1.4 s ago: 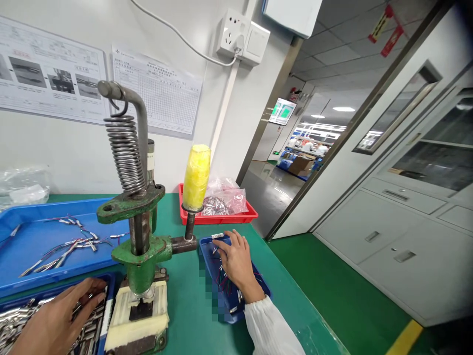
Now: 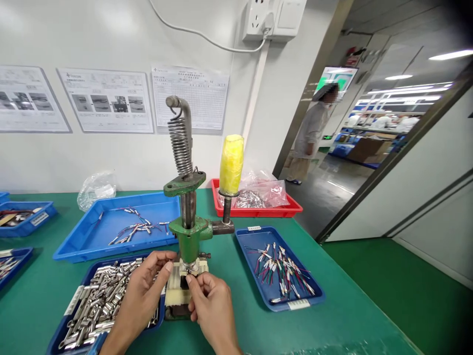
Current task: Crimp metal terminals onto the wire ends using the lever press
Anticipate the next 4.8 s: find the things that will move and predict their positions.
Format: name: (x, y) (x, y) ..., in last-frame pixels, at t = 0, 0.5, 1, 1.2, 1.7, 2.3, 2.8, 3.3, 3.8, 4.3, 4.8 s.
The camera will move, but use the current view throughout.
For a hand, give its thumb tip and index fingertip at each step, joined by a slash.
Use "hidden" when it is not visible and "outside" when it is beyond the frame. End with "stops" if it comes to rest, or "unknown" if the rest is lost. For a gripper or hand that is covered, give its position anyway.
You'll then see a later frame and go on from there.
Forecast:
small component with red and green wires: (188, 275) (189, 275) (189, 279) (189, 278) (187, 277) (192, 276) (155, 250) (152, 251) (177, 271) (191, 275) (191, 276)
silver metal sleeve: (175, 263) (185, 267) (188, 269) (188, 269) (186, 269) (192, 271) (150, 244) (147, 246) (172, 264) (186, 268) hidden
left hand: (172, 262)/(175, 258) (188, 261)/(188, 247) (183, 268)/(184, 254) (182, 269)/(184, 260) (181, 270)/(183, 261) (190, 266)/(192, 267) (149, 242)/(150, 237) (145, 245)/(149, 239) (169, 259)/(173, 260) (188, 259)/(193, 250) (190, 258)/(197, 248)
right hand: (186, 272)/(192, 296) (189, 273)/(193, 297) (226, 250)/(225, 263) (234, 152)/(236, 156) unknown

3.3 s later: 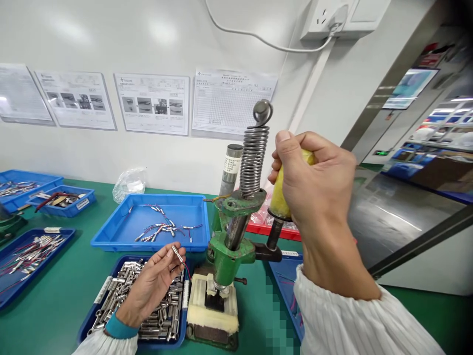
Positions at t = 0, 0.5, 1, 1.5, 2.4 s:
small component with red and green wires: (180, 258) (206, 289) (222, 298) stops
silver metal sleeve: (176, 251) (201, 278) (217, 287) hidden hidden
left hand: (174, 251)/(178, 244) (200, 273)/(202, 273) (220, 279)/(224, 267) (222, 278)/(228, 266) (223, 294)/(223, 280)
right hand: (277, 129)/(280, 162) (286, 123)/(281, 160) (291, 121)/(284, 160) (296, 125)/(289, 159) (295, 125)/(295, 163)

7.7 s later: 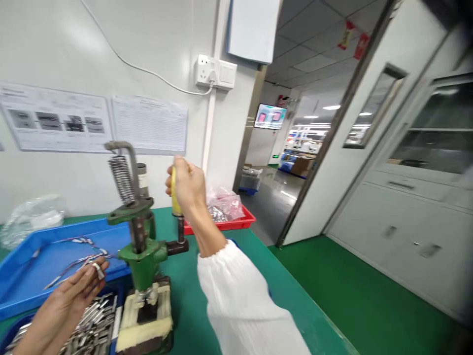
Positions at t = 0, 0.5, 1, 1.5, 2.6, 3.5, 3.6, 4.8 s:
small component with red and green wires: (100, 273) (93, 283) (96, 285) (102, 313) (117, 328) stops
silver metal sleeve: (97, 267) (89, 277) (92, 280) (99, 306) (115, 324) (119, 321) stops
left hand: (95, 267)/(102, 261) (87, 275)/(93, 266) (84, 279)/(95, 270) (93, 302)/(100, 299) (116, 308)/(116, 316) (118, 307)/(123, 315) (118, 307)/(118, 319) (119, 303)/(119, 318)

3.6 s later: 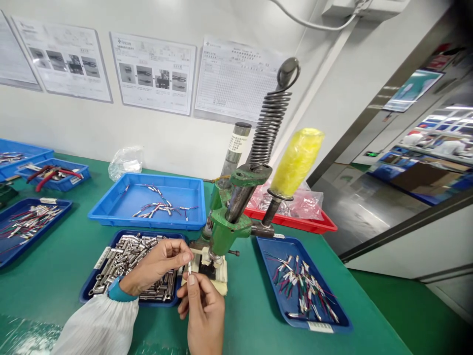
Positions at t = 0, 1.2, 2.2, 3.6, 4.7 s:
small component with red and green wires: (189, 270) (189, 269) (212, 263) (209, 264) (180, 266)
silver metal sleeve: (189, 266) (189, 265) (212, 260) hidden (177, 259)
left hand: (192, 256)/(189, 263) (193, 252)/(188, 262) (191, 245)/(195, 253) (195, 250)/(197, 248) (178, 259)/(180, 247)
right hand: (192, 274)/(180, 278) (192, 274)/(180, 284) (213, 267)/(202, 276) (379, 203)/(348, 201) (237, 263)/(231, 267)

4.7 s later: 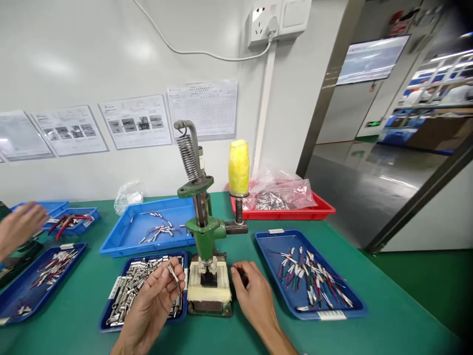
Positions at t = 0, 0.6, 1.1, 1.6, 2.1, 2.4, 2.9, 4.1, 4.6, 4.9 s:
small component with red and green wires: (175, 276) (193, 299) (224, 296) (224, 297) (224, 300) (224, 300) (228, 301) (219, 312) (209, 324) (208, 319)
silver metal sleeve: (171, 270) (187, 290) (220, 294) (221, 295) (221, 299) (222, 299) (225, 300) (217, 308) (206, 320) (206, 316)
left hand: (170, 269)/(176, 260) (187, 290)/(185, 281) (223, 300)/(215, 295) (219, 300)/(214, 287) (220, 299)/(217, 296) (220, 298)/(218, 298) (224, 299)/(220, 292) (214, 304)/(217, 300) (181, 305)/(187, 292) (173, 275)/(179, 276)
right hand: (235, 267)/(232, 272) (237, 267)/(233, 274) (232, 314)/(224, 290) (231, 299)/(224, 301) (230, 298)/(225, 306) (230, 297)/(227, 308) (232, 296)/(232, 310) (217, 314)/(217, 322) (209, 329)/(210, 341) (208, 325)/(211, 338)

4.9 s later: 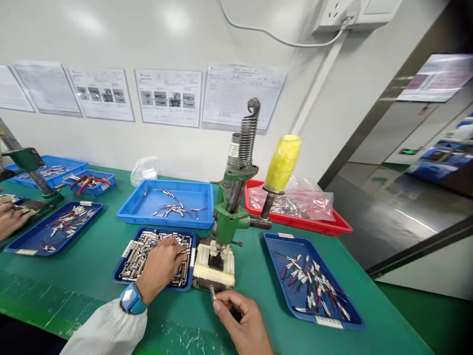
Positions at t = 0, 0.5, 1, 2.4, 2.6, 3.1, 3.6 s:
small component with red and green wires: (213, 294) (217, 295) (212, 305) stops
silver metal sleeve: (212, 291) (217, 291) (212, 300) stops
silver metal sleeve: hidden (202, 280) (207, 301) stops
left hand: (183, 250)/(187, 252) (202, 282)/(203, 271) (207, 297)/(209, 288) (208, 296)/(211, 287) (208, 295)/(211, 289) stops
right hand: (215, 299)/(213, 310) (217, 301)/(209, 310) (215, 314)/(209, 328) (214, 308)/(210, 329) stops

